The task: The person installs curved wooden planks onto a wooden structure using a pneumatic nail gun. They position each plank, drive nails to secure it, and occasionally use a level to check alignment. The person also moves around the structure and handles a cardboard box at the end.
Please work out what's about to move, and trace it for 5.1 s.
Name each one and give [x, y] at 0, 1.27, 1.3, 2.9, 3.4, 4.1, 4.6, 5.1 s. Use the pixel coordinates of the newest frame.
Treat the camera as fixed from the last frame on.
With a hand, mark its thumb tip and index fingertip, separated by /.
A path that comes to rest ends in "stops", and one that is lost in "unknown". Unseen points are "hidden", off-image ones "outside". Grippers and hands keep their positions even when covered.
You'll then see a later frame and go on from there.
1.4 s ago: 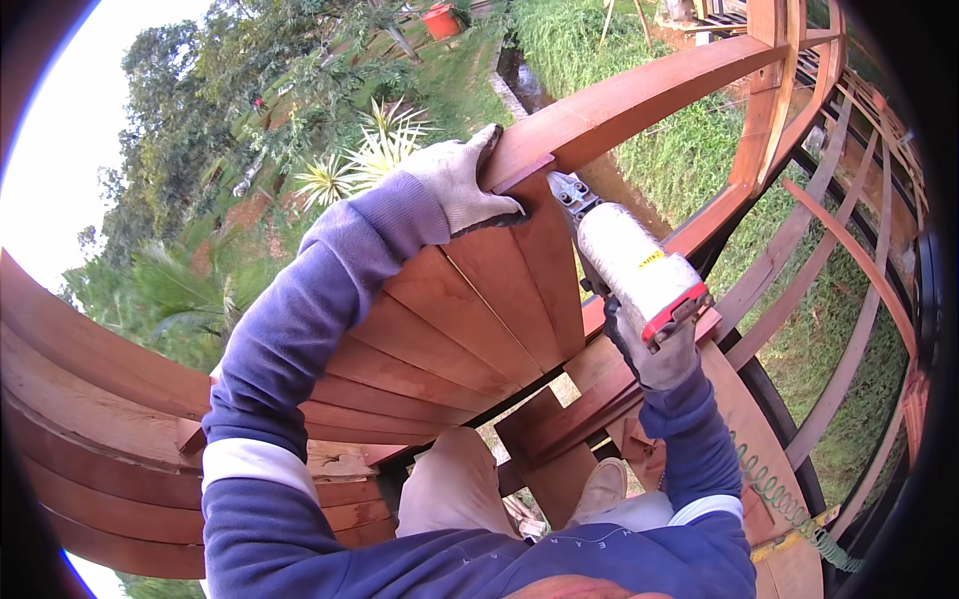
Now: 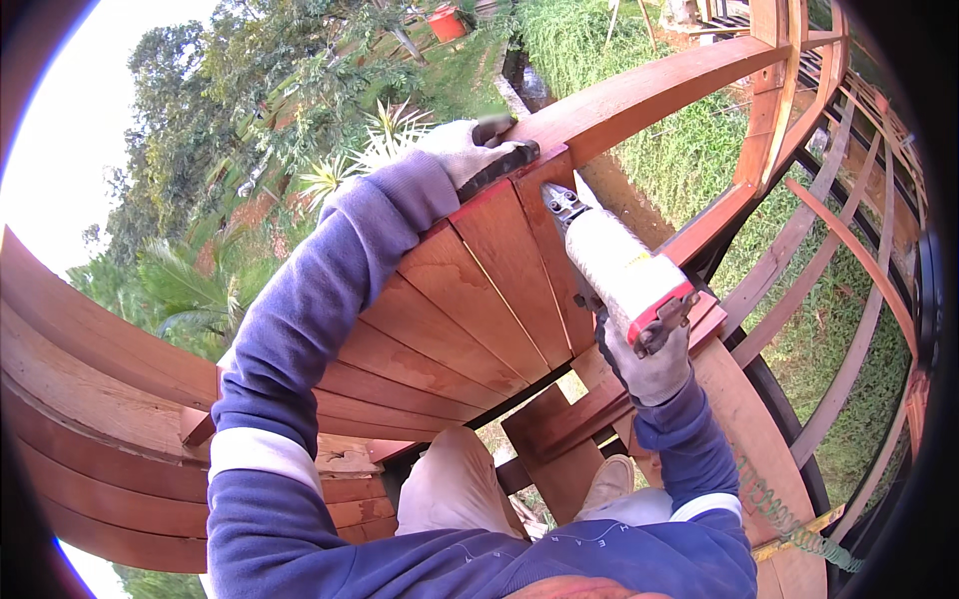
silver and red pneumatic nail gun: [614, 267] [743, 278] [741, 278] [591, 285] [641, 318] [621, 371] [617, 372] [611, 377]
left hand: [534, 155]/[507, 131] [573, 305]/[593, 276] [571, 300]/[591, 271] [586, 288]/[582, 279] [573, 279]/[570, 270] [560, 302]/[574, 277] stops
right hand: [605, 329]/[625, 294] [703, 315]/[723, 297] [701, 318]/[721, 301] [597, 336]/[618, 267] [630, 365]/[662, 304] [600, 381]/[595, 382] [594, 380]/[585, 379] [591, 387]/[581, 387]

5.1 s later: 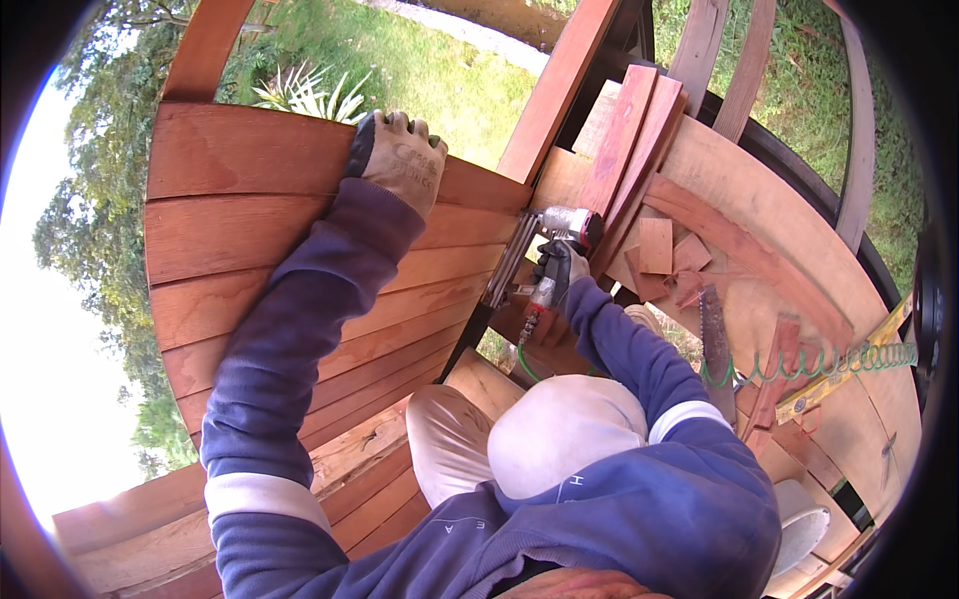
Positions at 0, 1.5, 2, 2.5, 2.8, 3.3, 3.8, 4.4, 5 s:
left hand: [425, 189]/[428, 145] [184, 301]/[136, 267] [194, 279]/[143, 250] [188, 281]/[141, 253] [190, 279]/[143, 247] [184, 277]/[140, 248] [180, 295]/[137, 265] [184, 299]/[132, 271] [184, 309]/[136, 265]
right hand: [555, 242]/[544, 248] [862, 282]/[854, 254] [438, 456]/[411, 393] [408, 443]/[388, 372] [425, 444]/[408, 371] [620, 232]/[636, 148] [598, 157]/[608, 132] [573, 301]/[536, 294] [583, 218]/[572, 215]

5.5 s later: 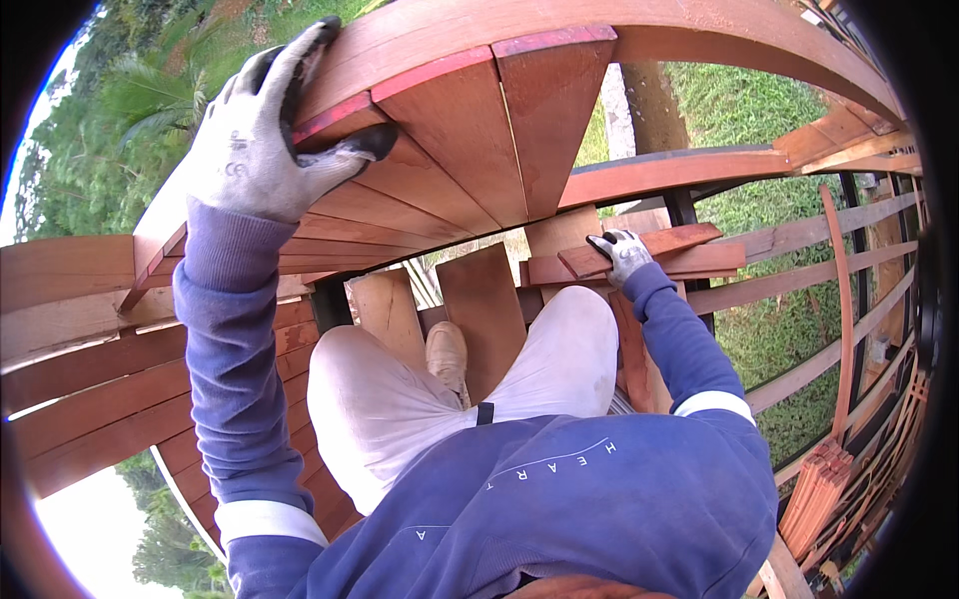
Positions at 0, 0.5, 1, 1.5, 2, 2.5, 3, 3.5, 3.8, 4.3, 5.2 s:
reddish-brown wooden plank: [641, 247] [755, 241] [689, 174] [700, 150] [634, 110] [638, 108] [641, 105] stops
left hand: [366, 139]/[334, 29] [363, 139]/[330, 20] [668, 7]/outside outside [679, 10]/outside [651, 21]/outside [632, 38]/outside [639, 40]/outside [645, 35]/outside [633, 34]/outside [623, 20]/outside
right hand: [612, 269]/[593, 241] [733, 242]/[763, 199] [678, 157]/[686, 120] [712, 155]/[705, 134] [637, 124]/[638, 99] [623, 120]/[630, 98] stops

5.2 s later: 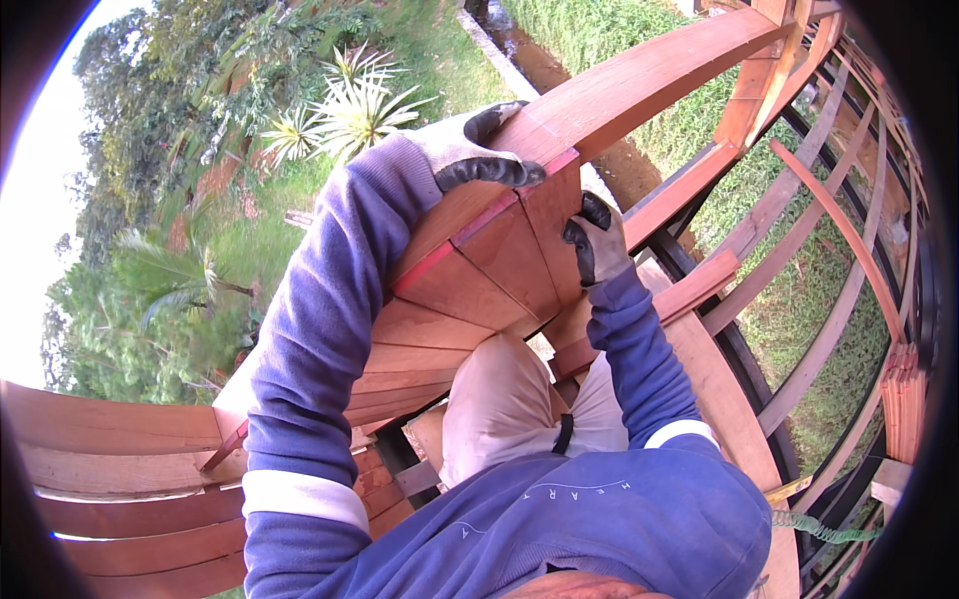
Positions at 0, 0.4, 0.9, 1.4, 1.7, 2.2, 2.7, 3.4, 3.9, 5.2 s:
silver and red pneumatic nail gun: hidden hidden hidden hidden hidden hidden [672, 455] [696, 466] [806, 395] [599, 329]
reddish-brown wooden plank: [556, 225] [555, 225] [555, 225] [555, 232] [559, 224] [562, 221] [551, 245] [578, 244] [564, 241] [574, 236]
left hand: [524, 166]/[531, 113] [530, 168]/[539, 114] [529, 156]/[518, 112] [562, 188]/[525, 103] [556, 187]/[515, 99] [553, 170]/[538, 106] [482, 144]/[486, 97] [557, 182]/[522, 109] [537, 170]/[515, 100] [534, 166]/[519, 106]
right hand: [568, 217]/[568, 197] [572, 214]/[569, 196] [569, 215]/[568, 195] [567, 218]/[567, 197] [566, 216]/[565, 196] [569, 214]/[565, 196] [704, 427]/[715, 426] [683, 461]/[672, 465] [789, 411]/[792, 419] [581, 334]/[578, 334]

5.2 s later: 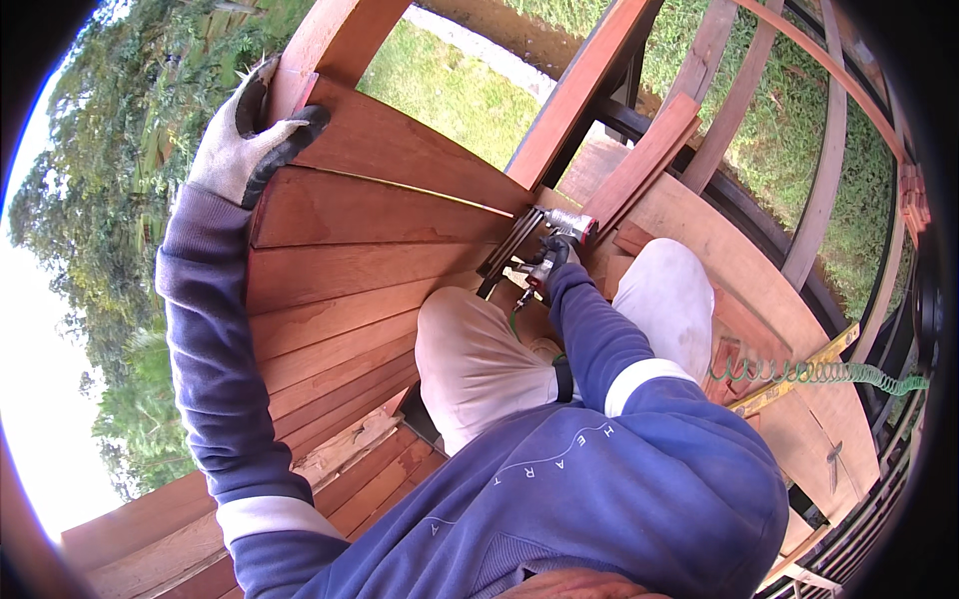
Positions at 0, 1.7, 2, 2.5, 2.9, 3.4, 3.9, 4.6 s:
reddish-brown wooden plank: [420, 153] [385, 155] [378, 163] [378, 159] [383, 153] [404, 147] stops
left hand: [314, 114]/[288, 63] [326, 122]/[289, 34] [325, 130]/[323, 47] [325, 131]/[338, 65] [315, 128]/[330, 67] stops

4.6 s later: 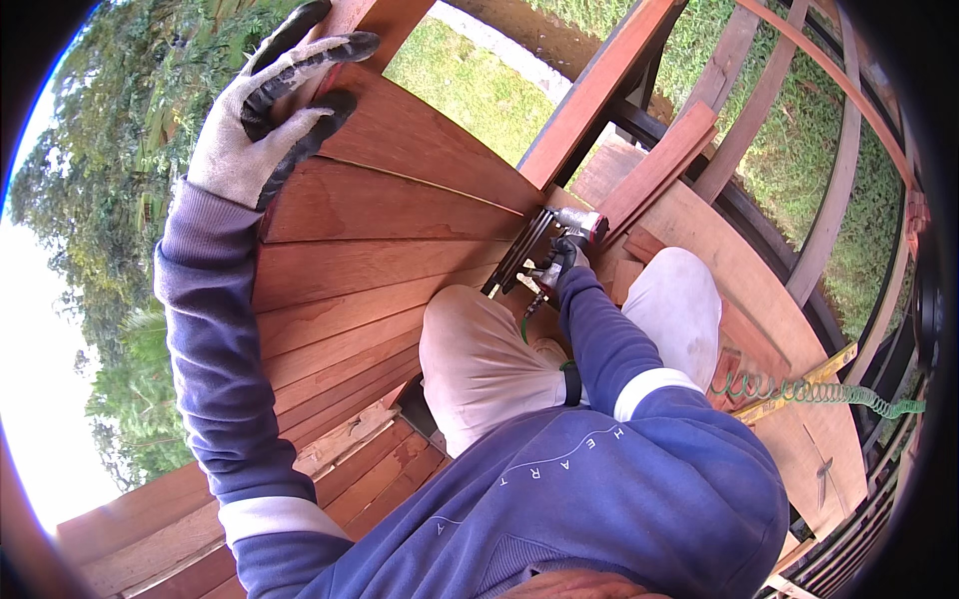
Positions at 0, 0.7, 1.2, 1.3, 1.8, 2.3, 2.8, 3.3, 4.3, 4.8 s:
silver and red pneumatic nail gun: [574, 225] [573, 225] [574, 225] [574, 225] [574, 226] [575, 226] [572, 230] [579, 209] [610, 148] [707, 121]
reddish-brown wooden plank: [432, 145] [429, 145] [432, 144] [432, 144] [434, 144] [436, 142] [432, 146] [413, 157] [411, 163] [432, 150]
left hand: [326, 118]/[345, 53] [323, 118]/[347, 56] [317, 119]/[342, 53] [314, 120]/[338, 52] [323, 113]/[344, 47] [322, 107]/[351, 47] [313, 115]/[337, 53] [342, 104]/[337, 15] [344, 86]/[320, 27] [314, 82]/[323, 36]
right hand: [553, 241]/[554, 242] [553, 241]/[555, 244] [553, 243]/[555, 244] [554, 244]/[555, 245] [553, 245]/[556, 248] [553, 245]/[555, 247] [550, 250]/[551, 246] [561, 229]/[563, 228] [585, 233]/[585, 190] [698, 197]/[723, 151]

